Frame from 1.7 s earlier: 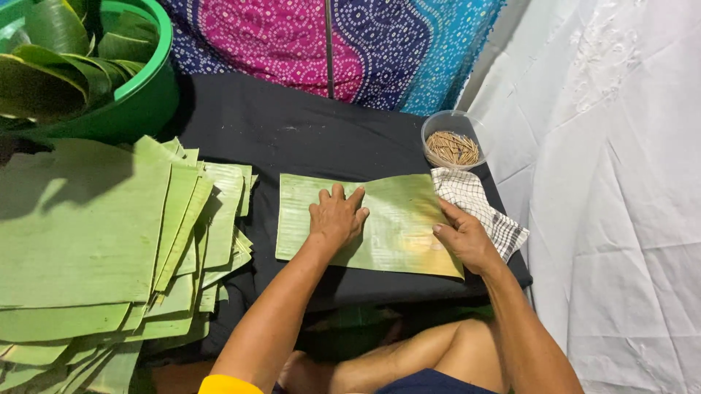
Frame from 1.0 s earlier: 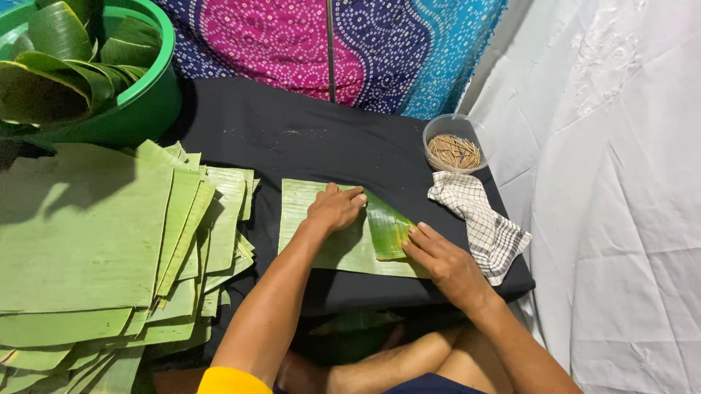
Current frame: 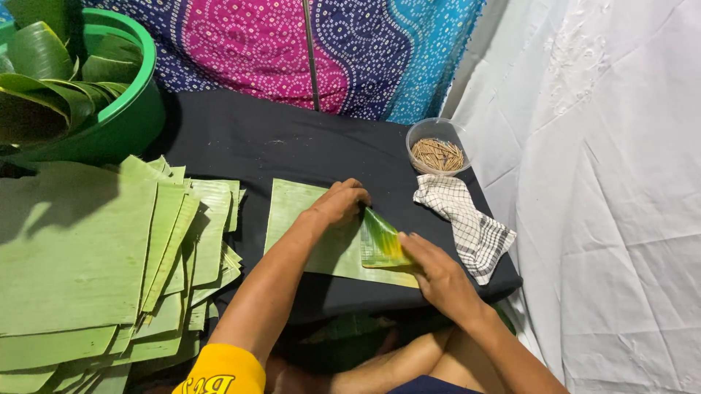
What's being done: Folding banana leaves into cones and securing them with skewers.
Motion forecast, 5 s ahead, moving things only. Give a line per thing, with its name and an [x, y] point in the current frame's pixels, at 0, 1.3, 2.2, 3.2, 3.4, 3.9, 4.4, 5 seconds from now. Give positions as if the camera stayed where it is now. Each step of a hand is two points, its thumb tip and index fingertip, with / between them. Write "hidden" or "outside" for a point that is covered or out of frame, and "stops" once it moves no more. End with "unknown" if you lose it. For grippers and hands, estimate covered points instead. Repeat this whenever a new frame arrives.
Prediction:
banana leaf with yellow patch: [356, 239] [364, 242] [363, 252] [363, 250] [364, 238] [363, 208] [374, 194] [336, 195]
left hand: [355, 209]/[368, 203] [335, 209]/[340, 197] [328, 213]/[332, 205] [326, 211]/[328, 204] [325, 201]/[327, 198] [316, 198]/[315, 193] [332, 236]/[329, 226] [344, 212]/[335, 195]
right hand: [417, 273]/[399, 239] [404, 237]/[407, 226] [396, 264]/[398, 237] [392, 247]/[393, 212] [396, 237]/[388, 209] [389, 241]/[397, 212] [361, 227]/[382, 201] [345, 238]/[374, 198]

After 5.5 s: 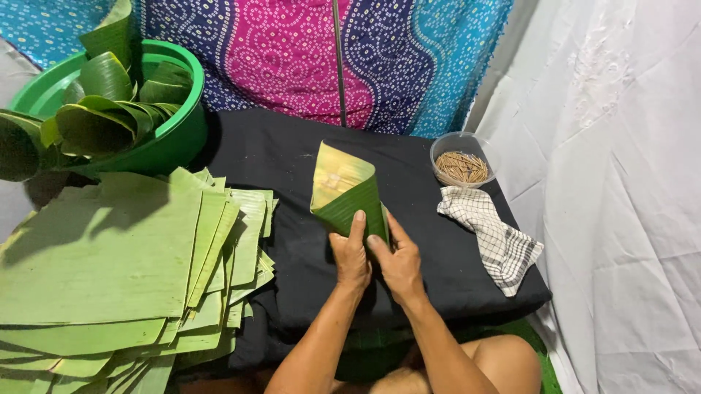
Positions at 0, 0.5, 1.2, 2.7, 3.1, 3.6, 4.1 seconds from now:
banana leaf with yellow patch: [350, 197] [366, 221] [360, 239] stops
left hand: [360, 215]/[356, 207] [355, 223]/[346, 207] [362, 245]/[365, 239] [352, 230]/[352, 226] [350, 239]/[350, 232] [348, 248]/[350, 237] [346, 242]/[350, 236]
right hand: [372, 236]/[382, 208] [387, 243]/[391, 214] [394, 232]/[390, 227] [404, 247]/[401, 228] [401, 253]/[402, 228] [402, 239]/[402, 230] [400, 244]/[395, 236]

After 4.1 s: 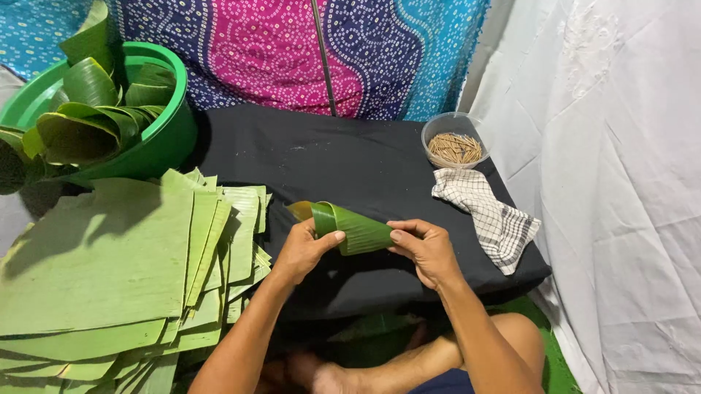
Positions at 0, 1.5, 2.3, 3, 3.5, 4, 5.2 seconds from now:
right hand: [395, 233]/[390, 226] [384, 240]/[380, 228] [426, 210]/[411, 212] [401, 233]/[395, 229] [401, 233]/[395, 232] [399, 234]/[392, 236] [388, 247]/[384, 235]

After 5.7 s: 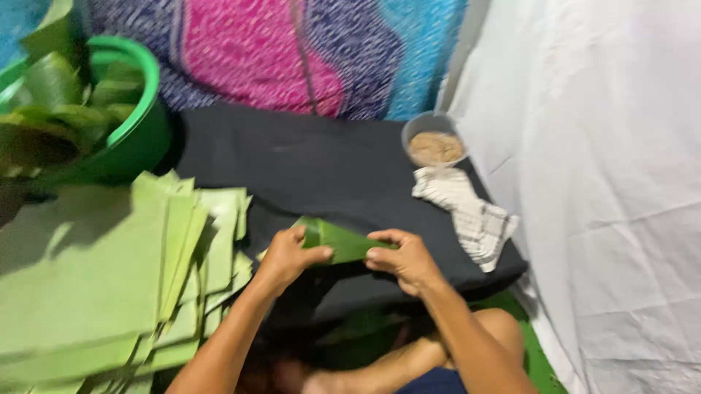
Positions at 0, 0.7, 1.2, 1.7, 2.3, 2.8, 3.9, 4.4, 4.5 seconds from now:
banana leaf with yellow patch: [337, 242] [411, 197] [408, 197] [406, 198] [399, 190] [364, 212] [327, 239] [338, 236] [340, 237]
small wooden skewer: hidden hidden hidden hidden [426, 148] [377, 224] [346, 255] stops
left hand: [332, 253]/[329, 242] [403, 203]/[401, 194] [405, 201]/[402, 194] [403, 203]/[401, 196] [397, 197]/[394, 188] [361, 222]/[357, 213] [337, 256]/[329, 249] [338, 247]/[331, 238] [333, 243]/[330, 237]
right hand: [373, 252]/[371, 239] [464, 180]/[463, 173] [431, 168]/[431, 162] [431, 163]/[431, 161] [433, 154]/[429, 148] [386, 235]/[383, 223] [355, 254]/[356, 248] stops

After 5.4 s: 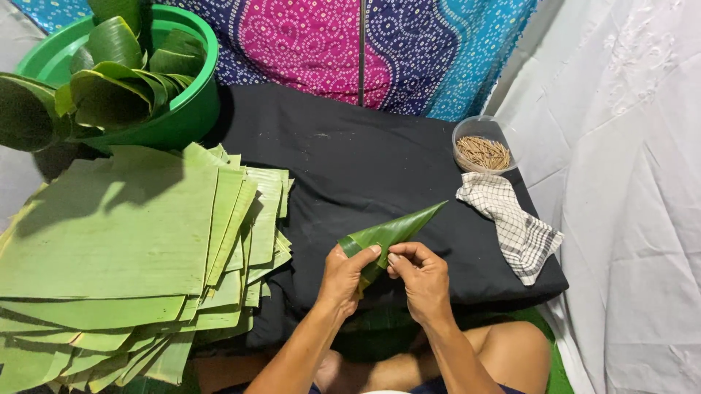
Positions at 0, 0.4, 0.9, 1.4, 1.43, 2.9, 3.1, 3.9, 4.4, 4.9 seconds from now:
banana leaf with yellow patch: [381, 238] [371, 238] [369, 234] [381, 210] [381, 212] [378, 247] [375, 246] [389, 242] [390, 248] [391, 258]
small wooden skewer: [387, 258] [379, 253] [370, 245] [383, 229] [382, 231] hidden hidden hidden hidden hidden
left hand: [377, 248]/[376, 241] [375, 250]/[369, 238] [367, 229]/[363, 207] [371, 212]/[360, 191] [368, 210]/[358, 189] [374, 259]/[377, 231] [366, 253]/[370, 223] [369, 268]/[369, 205] [365, 269]/[378, 219] [366, 284]/[392, 233]
right hand: [391, 255]/[391, 249] [390, 256]/[398, 249] [394, 267]/[391, 251] [401, 258]/[398, 242] [399, 260]/[396, 245] [401, 266]/[414, 239] [399, 266]/[408, 236] [396, 244]/[396, 221] [420, 229]/[414, 219] [403, 229]/[412, 218]

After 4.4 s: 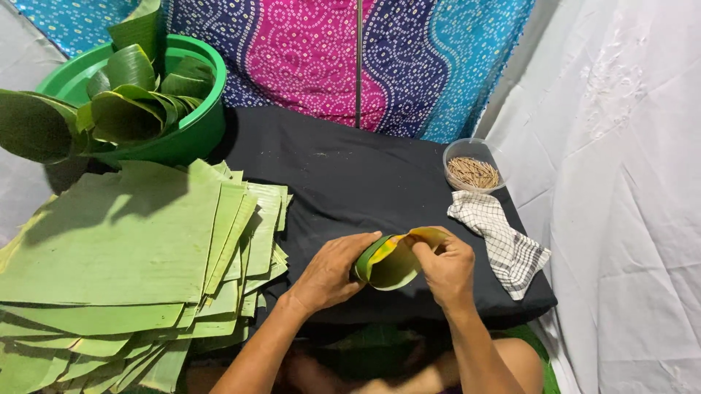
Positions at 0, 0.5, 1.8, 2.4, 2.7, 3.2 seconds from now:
banana leaf with yellow patch: [389, 260] [389, 270] [383, 257] [373, 232] [368, 243] [366, 228]
left hand: [365, 281]/[378, 232] [365, 294]/[390, 246] [354, 253]/[360, 227] [365, 279]/[365, 224] [369, 268]/[368, 240] [350, 244]/[373, 248]
right hand: [417, 242]/[411, 233] [401, 242]/[409, 232] [408, 265]/[409, 248] [385, 274]/[391, 231] [387, 258]/[391, 232] [378, 250]/[384, 225]

